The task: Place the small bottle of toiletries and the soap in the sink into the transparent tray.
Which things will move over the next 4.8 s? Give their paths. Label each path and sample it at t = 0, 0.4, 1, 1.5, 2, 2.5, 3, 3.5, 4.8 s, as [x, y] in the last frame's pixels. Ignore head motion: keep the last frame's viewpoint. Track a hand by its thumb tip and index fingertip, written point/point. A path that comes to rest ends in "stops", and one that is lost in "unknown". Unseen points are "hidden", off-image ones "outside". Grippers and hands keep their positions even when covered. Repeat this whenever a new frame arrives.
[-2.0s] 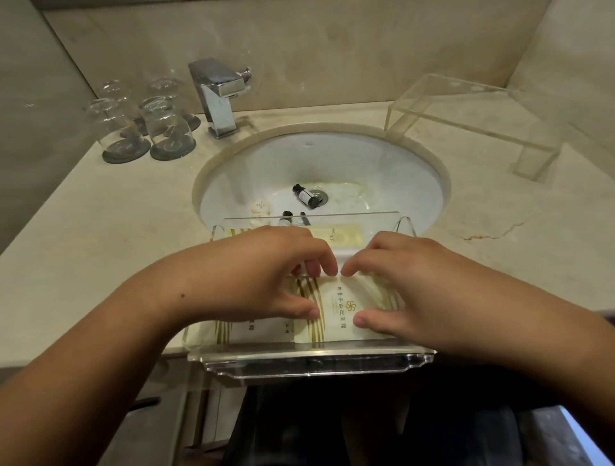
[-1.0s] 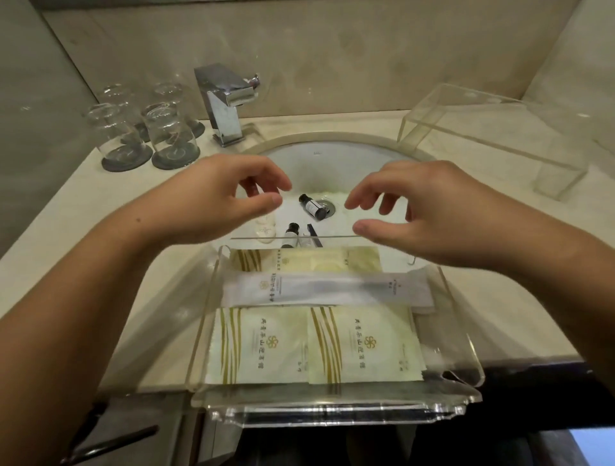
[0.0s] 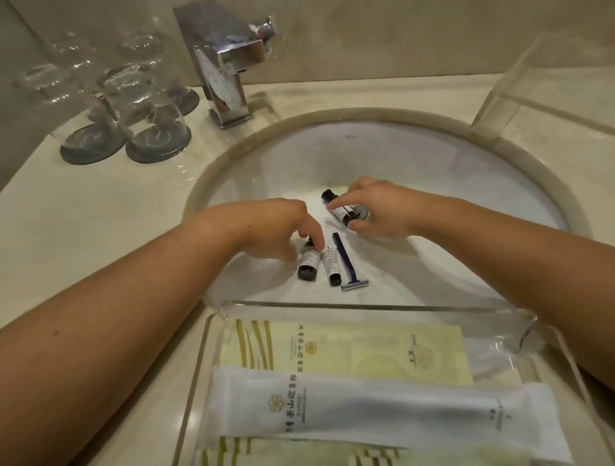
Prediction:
small dark bottle with white label: [308, 261] [303, 258] [310, 265] [313, 221] [259, 435] outside outside outside outside
small dark bottle with white label: [341, 208] [348, 214] [356, 208] [381, 187] [445, 379] outside outside outside outside
left hand: [296, 251]/[326, 246] [297, 263]/[319, 248] [304, 270]/[316, 254] [316, 235]/[319, 212] outside/[276, 416] outside outside outside [273, 258]/[288, 235]
right hand: [350, 224]/[327, 204] [351, 227]/[342, 224] [359, 213]/[361, 203] [390, 203]/[392, 173] [485, 464]/[447, 398] outside outside outside [301, 232]/[275, 205]

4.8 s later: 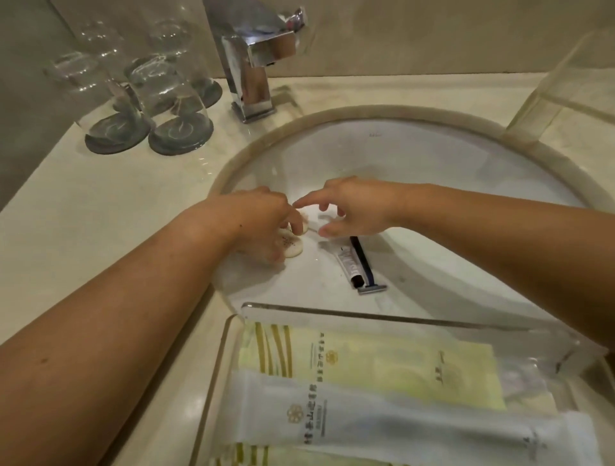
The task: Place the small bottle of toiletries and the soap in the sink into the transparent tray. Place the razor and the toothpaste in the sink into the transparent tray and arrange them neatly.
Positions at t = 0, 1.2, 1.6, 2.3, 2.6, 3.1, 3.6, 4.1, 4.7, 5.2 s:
round wrapped soap: [290, 246] [295, 244] [328, 210] outside outside outside outside outside stops
round wrapped soap: [300, 224] [337, 212] [401, 218] outside outside outside outside stops
left hand: [290, 257]/[306, 234] [294, 254]/[297, 232] [331, 232]/[330, 196] outside outside/[550, 460] outside outside [433, 282]/[444, 250] [340, 259]/[358, 251] [347, 268]/[363, 259]
right hand: [319, 232]/[294, 203] [339, 224]/[328, 199] [398, 246]/[382, 199] outside outside outside outside outside [391, 265]/[369, 258] [388, 269]/[360, 267]

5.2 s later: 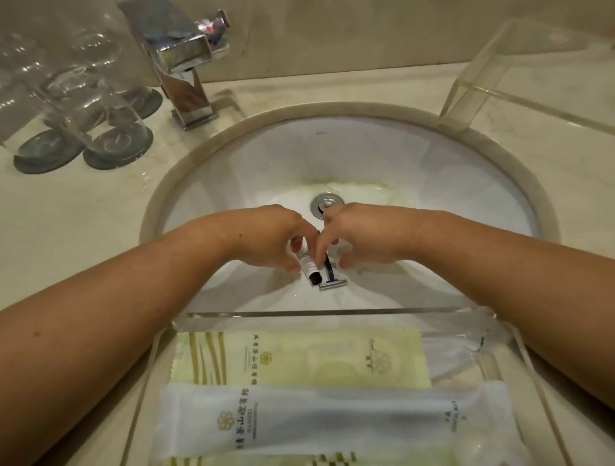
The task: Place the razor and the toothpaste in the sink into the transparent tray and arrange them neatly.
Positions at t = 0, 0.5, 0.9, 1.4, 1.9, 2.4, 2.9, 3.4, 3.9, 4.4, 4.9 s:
small dark bottle with white label: outside outside outside outside outside outside outside outside outside [387, 342] [455, 225]
small dark bottle with white label: outside outside outside outside outside outside outside outside outside [501, 373] [536, 257]
round wrapped soap: [485, 451] [485, 451] [485, 451] [485, 451] [485, 451] [485, 451] [485, 451] [485, 451] [491, 449] outside outside
round wrapped soap: outside outside outside outside outside outside outside outside outside [612, 366] outside
blue disposable razor: [329, 268] [344, 249] [334, 214] [303, 279] outside outside outside outside outside [417, 351] [524, 210]
small white toothpaste tube: [308, 266] [304, 272] [275, 217] [213, 334] outside outside outside outside outside [434, 324] [496, 216]
transparent tray with amenity packets: [341, 413] [341, 413] [341, 413] [341, 413] [341, 413] [341, 413] [341, 413] [341, 413] [335, 416] [459, 271] [520, 207]
left hand: [304, 267]/[318, 257] [304, 278]/[314, 267] [281, 235]/[283, 219] [202, 376]/[202, 341] outside outside outside unknown
right hand: [343, 264]/[316, 265] [346, 255]/[340, 246] [339, 216]/[339, 212] [320, 269]/[309, 259] [303, 432]/[258, 426] outside outside outside outside outside [607, 331]/outside

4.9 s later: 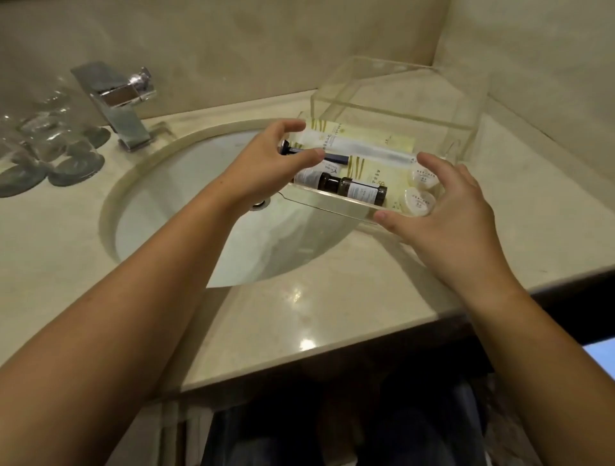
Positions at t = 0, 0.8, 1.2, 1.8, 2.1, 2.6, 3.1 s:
small dark bottle with white label: [306, 178] [323, 158] [334, 148] [342, 128] [347, 119] [359, 104] [383, 108]
small dark bottle with white label: [357, 190] [370, 171] [376, 159] [390, 139] [394, 130] [405, 112] [428, 101]
round wrapped soap: [425, 175] [433, 162] [438, 152] hidden hidden hidden [451, 84]
round wrapped soap: [418, 202] [426, 188] [431, 176] [438, 154] [435, 145] [448, 123] [461, 100]
blue disposable razor: [322, 156] [336, 131] [341, 120] [356, 108] [361, 98] [368, 87] [380, 89]
small white toothpaste tube: [327, 168] [344, 148] [347, 135] [358, 119] [364, 111] [373, 97] hidden
transparent tray with amenity packets: [365, 170] [378, 154] [384, 142] [390, 127] [392, 118] [398, 103] [402, 99]
left hand: [322, 148]/[306, 119] [334, 130]/[321, 103] [344, 131]/[328, 94] [344, 141]/[338, 106] [347, 136]/[333, 90] [355, 117]/[348, 92] [369, 114]/[360, 97]
right hand: [375, 212]/[417, 149] [387, 191]/[425, 133] [391, 175]/[433, 121] [409, 150]/[420, 117] [411, 141]/[432, 103] [423, 123]/[428, 104] [402, 111]/[447, 94]

